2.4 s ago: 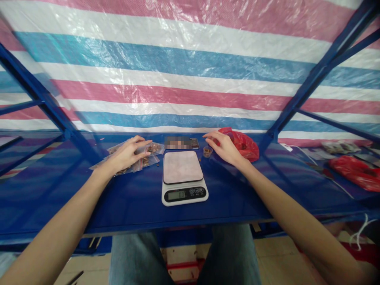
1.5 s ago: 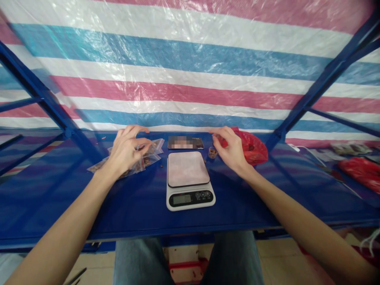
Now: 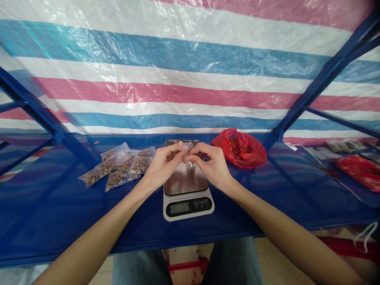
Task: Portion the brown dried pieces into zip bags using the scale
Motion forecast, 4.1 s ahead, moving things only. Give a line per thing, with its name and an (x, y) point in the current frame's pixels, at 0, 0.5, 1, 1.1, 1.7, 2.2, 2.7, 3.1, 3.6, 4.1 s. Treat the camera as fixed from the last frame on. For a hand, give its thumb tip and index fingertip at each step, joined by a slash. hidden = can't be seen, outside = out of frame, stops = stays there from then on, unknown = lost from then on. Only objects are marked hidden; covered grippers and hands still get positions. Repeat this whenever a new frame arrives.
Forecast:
clear zip bag of brown pieces: (185, 154) (181, 154) (182, 155) (182, 155) (185, 153) (181, 148) (243, 120) (238, 140) (239, 142) (240, 132)
left hand: (190, 152)/(190, 160) (188, 151)/(186, 160) (186, 160)/(181, 166) (187, 158)/(186, 164) (182, 160)/(179, 168) (173, 141)/(172, 149) (163, 136)/(166, 144) stops
right hand: (184, 155)/(189, 161) (186, 155)/(184, 153) (185, 156)/(185, 161) (188, 154)/(188, 159) (190, 161)/(195, 156) (190, 147)/(186, 141) (247, 122)/(247, 122) (240, 133)/(242, 137) (239, 132)/(241, 137) (248, 130)/(244, 129)

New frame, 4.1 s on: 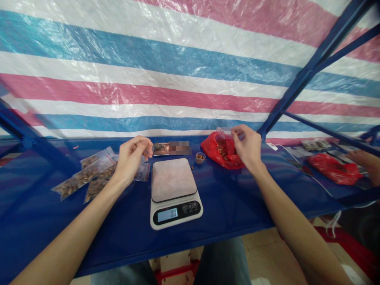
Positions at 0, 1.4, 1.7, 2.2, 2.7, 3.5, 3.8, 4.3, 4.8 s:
clear zip bag of brown pieces: (226, 135) (213, 179) stops
clear zip bag of brown pieces: (141, 171) (137, 170) (131, 170) (160, 166) (160, 180) (169, 166) (169, 163) (170, 163) (174, 157)
left hand: (150, 142)/(152, 148) (142, 183)/(147, 158) (141, 160)/(145, 161) (171, 160)/(168, 161) (169, 161)/(162, 156) (175, 157)/(168, 168) (174, 158)/(173, 164) (166, 165)/(164, 171) (172, 156)/(169, 156)
right hand: (234, 132)/(230, 132) (215, 178)/(216, 178) (211, 164)/(208, 167) (171, 159)/(171, 162) (168, 174)/(167, 172) (163, 167)/(174, 170) (168, 162)/(174, 167) (179, 160)/(177, 158) (180, 147)/(187, 142)

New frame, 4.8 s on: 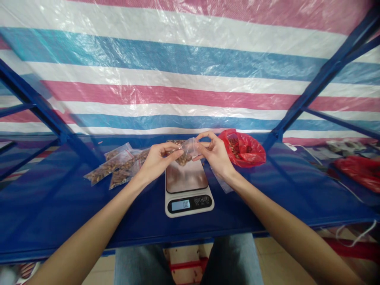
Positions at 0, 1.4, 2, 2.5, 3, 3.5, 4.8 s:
clear zip bag of brown pieces: (188, 151) (211, 118) (240, 140) (241, 139) (238, 150) (236, 180) (236, 177)
small clear plastic cup: (211, 154) (211, 154) (211, 154) (211, 154) (211, 154) (211, 154) (237, 142)
left hand: (185, 151)/(182, 151) (174, 141)/(169, 142) (163, 141)/(160, 137) (156, 139)/(157, 141) (154, 144)/(159, 147) (154, 148)/(158, 150) (160, 152)/(160, 155)
right hand: (193, 143)/(199, 138) (219, 125)/(215, 125) (238, 134)/(245, 137) (241, 129)/(241, 132) (242, 162)/(228, 149) (229, 162)/(221, 161) (228, 142)/(235, 140)

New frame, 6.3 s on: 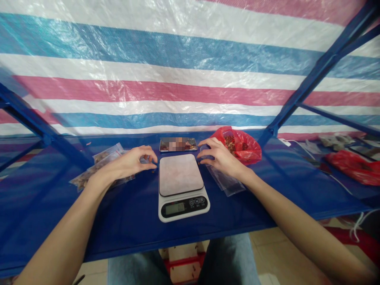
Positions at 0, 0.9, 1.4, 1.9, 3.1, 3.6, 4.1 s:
clear zip bag of brown pieces: hidden (142, 153) (142, 153) (142, 153) (142, 153) (143, 142) (172, 158)
left hand: (158, 166)/(155, 165) (155, 170)/(150, 171) (158, 170)/(154, 171) (183, 166)/(177, 172) (146, 154)/(142, 145) (149, 140)/(150, 131) (175, 159)/(177, 153)
right hand: (200, 161)/(198, 160) (226, 140)/(223, 137) (232, 134)/(228, 133) (180, 175)/(180, 169) (233, 132)/(228, 132) (217, 132)/(212, 130) (178, 158)/(179, 163)

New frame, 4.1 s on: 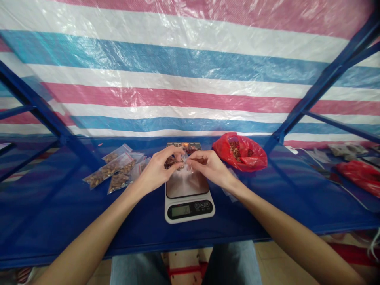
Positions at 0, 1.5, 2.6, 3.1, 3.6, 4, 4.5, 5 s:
clear zip bag of brown pieces: (180, 162) (186, 163) (187, 158) (182, 157) (247, 131) (237, 142) (235, 142) (235, 139)
left hand: (182, 162)/(184, 156) (185, 164)/(183, 172) (177, 163)/(175, 171) (171, 151)/(167, 163) (164, 144)/(162, 157) (163, 146)/(162, 158) (158, 143)/(158, 155) (158, 143)/(158, 155)
right hand: (185, 161)/(186, 166) (187, 165)/(187, 170) (195, 161)/(199, 160) (190, 157)/(188, 152) (253, 130)/(257, 129) (238, 134)/(241, 135) (236, 134)/(239, 139) (237, 132)/(238, 137)

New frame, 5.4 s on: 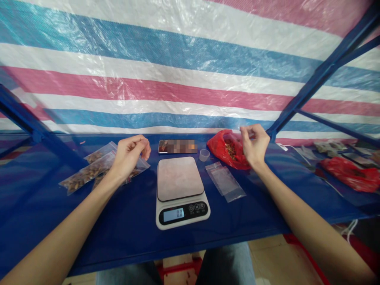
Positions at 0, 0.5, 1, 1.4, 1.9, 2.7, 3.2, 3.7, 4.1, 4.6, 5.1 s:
clear zip bag of brown pieces: (239, 132) (249, 131) (225, 179) (230, 177) stops
clear zip bag of brown pieces: (139, 167) (139, 167) (139, 167) (139, 167) (140, 154) (143, 133) (181, 153) (177, 159) (176, 156) (174, 163) (177, 159)
left hand: (149, 141)/(148, 155) (149, 141)/(148, 155) (138, 136)/(138, 146) (137, 141)/(131, 152) (130, 138)/(129, 146) (131, 135)/(127, 149) (176, 159)/(171, 166) (173, 157)/(168, 166) (177, 158)/(177, 166) (177, 162)/(168, 172) (179, 162)/(177, 171)
right hand: (243, 126)/(243, 133) (247, 127)/(244, 132) (231, 191)/(230, 182) (171, 159)/(174, 164) unknown

